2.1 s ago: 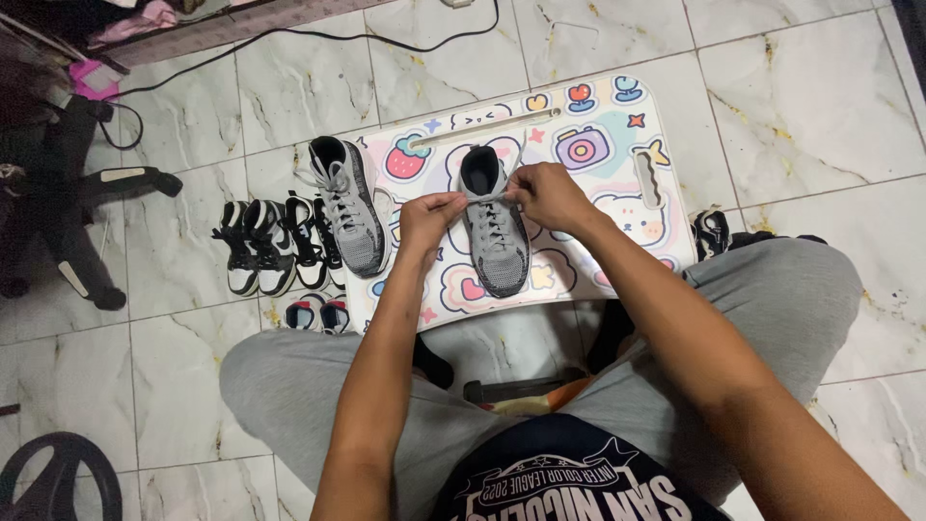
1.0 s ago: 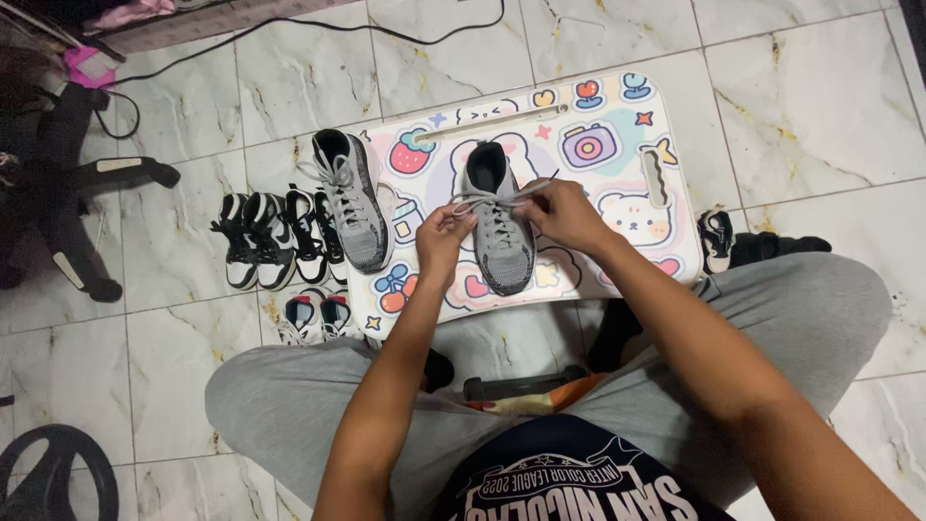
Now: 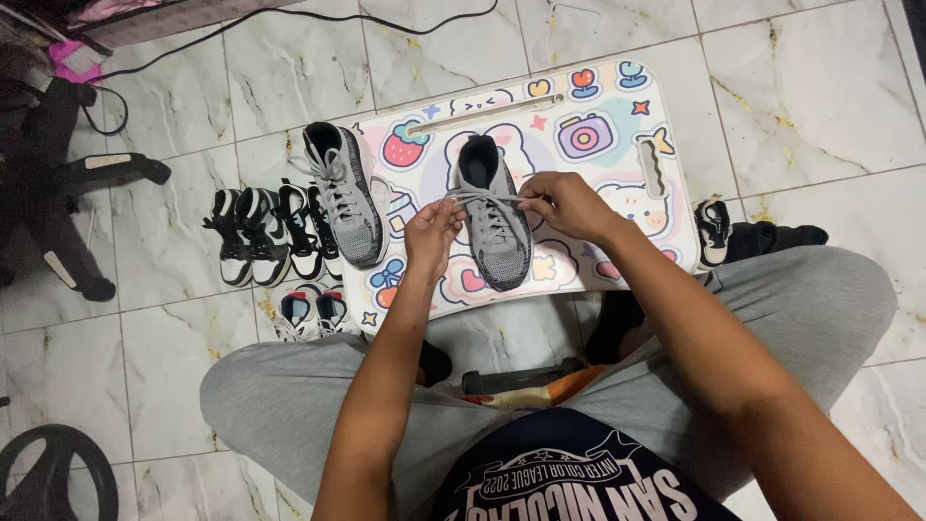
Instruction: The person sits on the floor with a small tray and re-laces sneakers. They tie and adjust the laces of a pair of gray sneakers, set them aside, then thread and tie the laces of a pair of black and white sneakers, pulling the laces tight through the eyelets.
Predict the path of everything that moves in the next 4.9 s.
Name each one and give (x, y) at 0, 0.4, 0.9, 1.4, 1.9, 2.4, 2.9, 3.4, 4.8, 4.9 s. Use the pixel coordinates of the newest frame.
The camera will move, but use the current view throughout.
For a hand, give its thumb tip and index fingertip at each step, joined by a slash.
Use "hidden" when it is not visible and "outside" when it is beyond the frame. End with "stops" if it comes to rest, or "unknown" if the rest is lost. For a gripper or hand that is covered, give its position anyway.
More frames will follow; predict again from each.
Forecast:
left hand: (445, 203)/(454, 204) (448, 202)/(457, 204) (451, 197)/(459, 195) (445, 200)/(448, 189) (444, 199)/(447, 192) (441, 193)/(449, 189) (435, 188)/(439, 188) (440, 193)/(446, 192) (473, 215)/(476, 207) (469, 216)/(474, 206)
right hand: (523, 206)/(524, 201) (524, 210)/(531, 206) (515, 211)/(512, 215) (525, 195)/(521, 198) (524, 208)/(528, 215) (525, 214)/(530, 217) (536, 215)/(541, 222) (531, 228)/(530, 226) (495, 265)/(524, 217) (504, 257)/(524, 213)

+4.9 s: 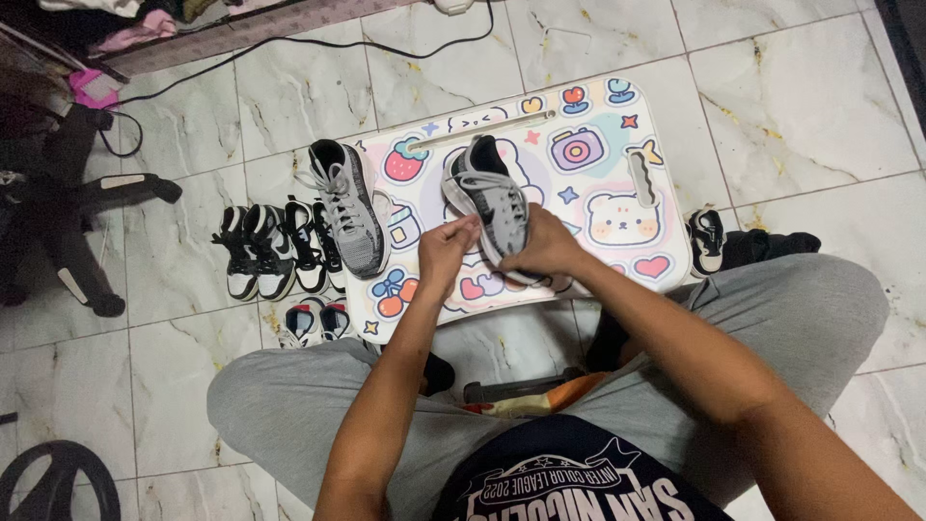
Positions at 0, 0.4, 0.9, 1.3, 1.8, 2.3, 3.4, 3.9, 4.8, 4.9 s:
gray knit sneaker: (495, 208) (499, 201) (511, 193) (552, 189) (538, 186) (497, 175) (495, 174) (494, 175) (457, 204) (459, 197)
left hand: (470, 226)/(476, 217) (419, 210)/(437, 207) (439, 220)/(451, 216) (467, 220)/(479, 207) (463, 224)/(466, 200) (424, 218)/(430, 200) (419, 225)/(423, 195) (405, 205)/(371, 159) (401, 174)/(391, 156) (375, 175)/(356, 152)
right hand: (504, 265)/(524, 223) (555, 249)/(533, 223) (564, 190)/(575, 142) (459, 265)/(454, 215) (488, 238)/(480, 181) (539, 173)/(552, 142) (558, 187)/(560, 156) (531, 221)/(557, 142) (496, 250)/(521, 175) (498, 245)/(526, 175)

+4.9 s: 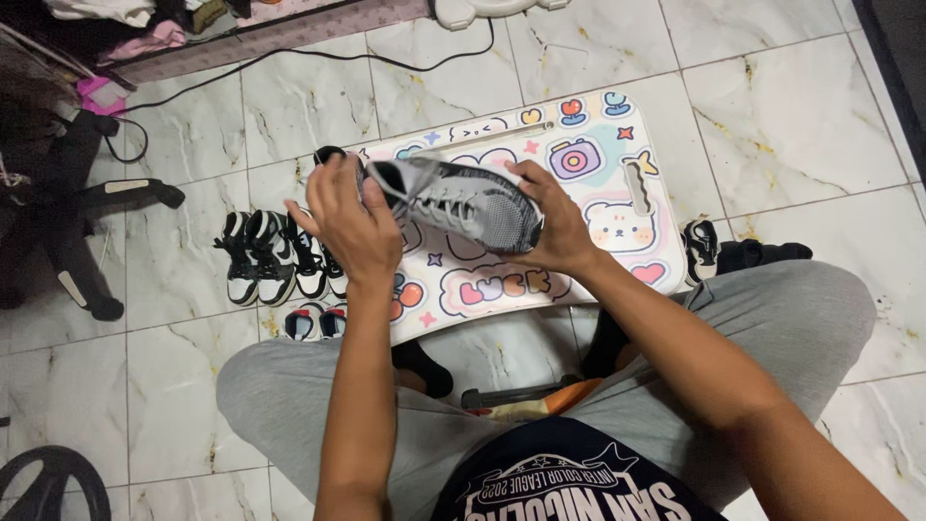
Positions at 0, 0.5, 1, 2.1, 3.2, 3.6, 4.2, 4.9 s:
gray knit sneaker: (456, 204) (496, 157) (543, 145) (534, 187) (483, 193) (473, 197) (481, 185) (518, 188)
left hand: (374, 181)/(357, 158) (528, 228)/(485, 196) (481, 211)/(490, 206) (450, 238)/(453, 212) (417, 240)/(423, 219) (404, 242)/(414, 221) (418, 238)/(415, 209) (516, 270)/(482, 244)
right hand: (493, 252)/(521, 183) (507, 216)/(520, 193) (500, 220)/(495, 218) (468, 262)/(459, 222) (526, 189)/(569, 116) (505, 227)/(516, 151) (515, 194)/(580, 140) (517, 219)/(535, 151)

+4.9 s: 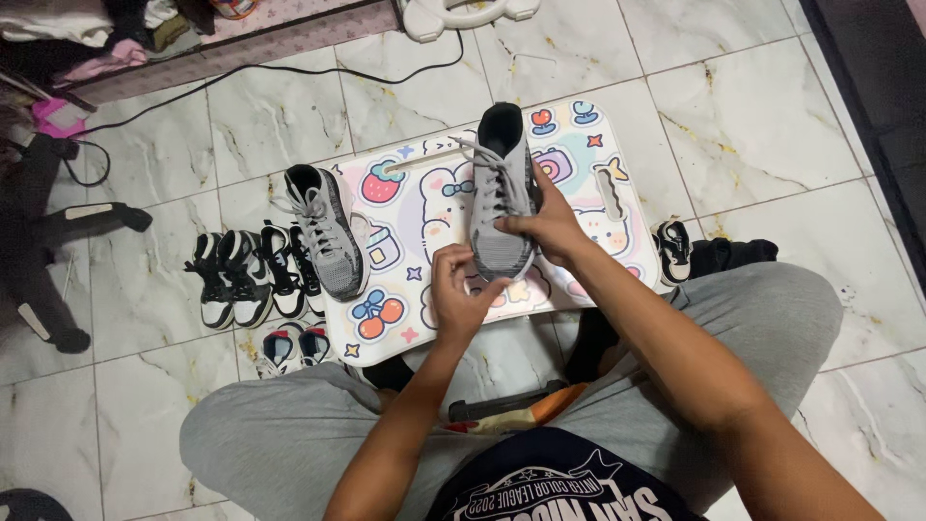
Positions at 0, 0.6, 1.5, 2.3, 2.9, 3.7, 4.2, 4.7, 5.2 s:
gray knit sneaker: (501, 195) (484, 223) (468, 214) (402, 222) (459, 220) (492, 215) (496, 217) (497, 218) (498, 224)
gray knit sneaker: (326, 232) (326, 232) (326, 232) (348, 245) (402, 236) (438, 227) stops
left hand: (502, 277)/(467, 253) (458, 234)/(463, 215) (422, 235)/(426, 217) (333, 254)/(331, 229) (386, 244)/(395, 232) (441, 245)/(421, 213) (444, 252)/(427, 219) (409, 232)/(416, 221) (438, 246)/(436, 218)
right hand: (501, 226)/(515, 159) (497, 262)/(501, 189) (480, 250)/(477, 191) (414, 244)/(428, 194) (468, 243)/(482, 197) (503, 242)/(522, 201) (508, 245)/(522, 201) (517, 248)/(536, 192) (495, 247)/(510, 209)

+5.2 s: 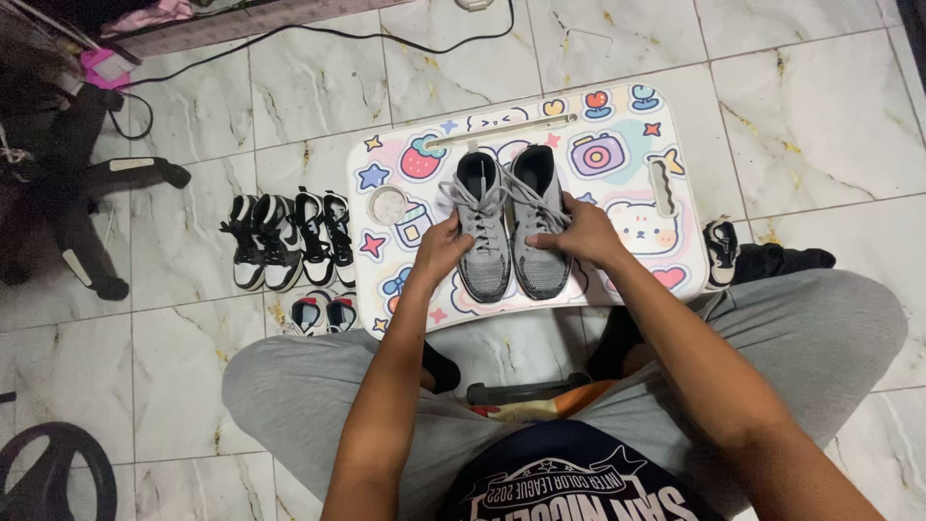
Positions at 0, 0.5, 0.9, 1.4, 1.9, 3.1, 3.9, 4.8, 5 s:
gray knit sneaker: (537, 221) (528, 221) (529, 217) (495, 232) (365, 298) (279, 404) (270, 400) (275, 407) (278, 407)
gray knit sneaker: (482, 226) (476, 226) (471, 223) (440, 240) (331, 305) (251, 373) (232, 395) (249, 398) (252, 396)
left hand: (471, 238)/(470, 208) (501, 234)/(466, 211) (487, 227)/(462, 211) (456, 244)/(429, 231) (334, 312)/(311, 299) (263, 395)/(235, 372) (302, 421)/(235, 405) (300, 427)/(242, 412) (300, 427)/(246, 412)
right hand: (533, 247)/(551, 205) (525, 232)/(554, 191) (533, 227)/(554, 192) (504, 247)/(511, 208) (367, 311)/(387, 262) (280, 402)/(296, 348) (286, 361)/(257, 352) (273, 361)/(263, 358) (274, 367)/(249, 360)

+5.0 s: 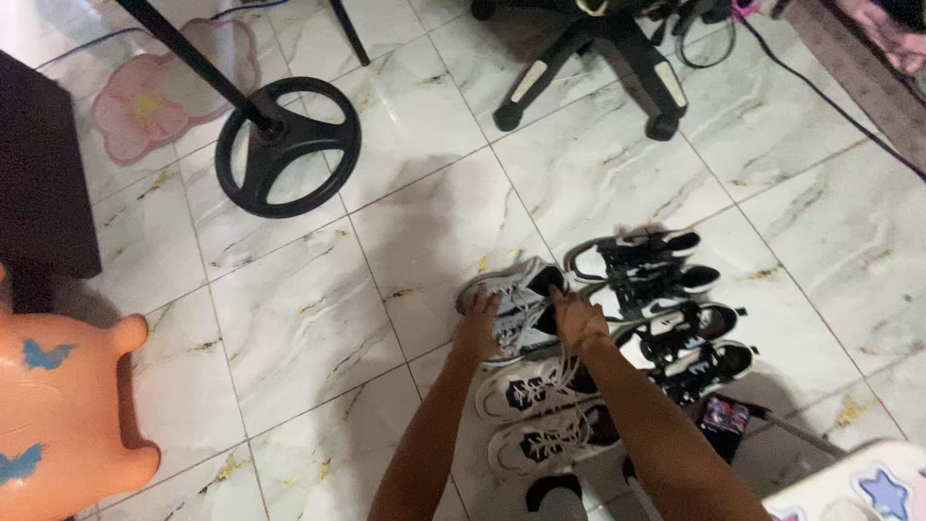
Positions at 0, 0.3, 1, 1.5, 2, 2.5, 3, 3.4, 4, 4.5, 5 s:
gray knit sneaker: (508, 287) (725, 359) (725, 359) (725, 359) hidden hidden hidden hidden hidden hidden hidden
left hand: (501, 352)/(498, 294) (526, 341)/(524, 297) outside outside outside outside outside outside outside outside outside
right hand: (562, 314)/(557, 283) (601, 343)/(609, 314) outside outside outside outside outside outside outside outside outside

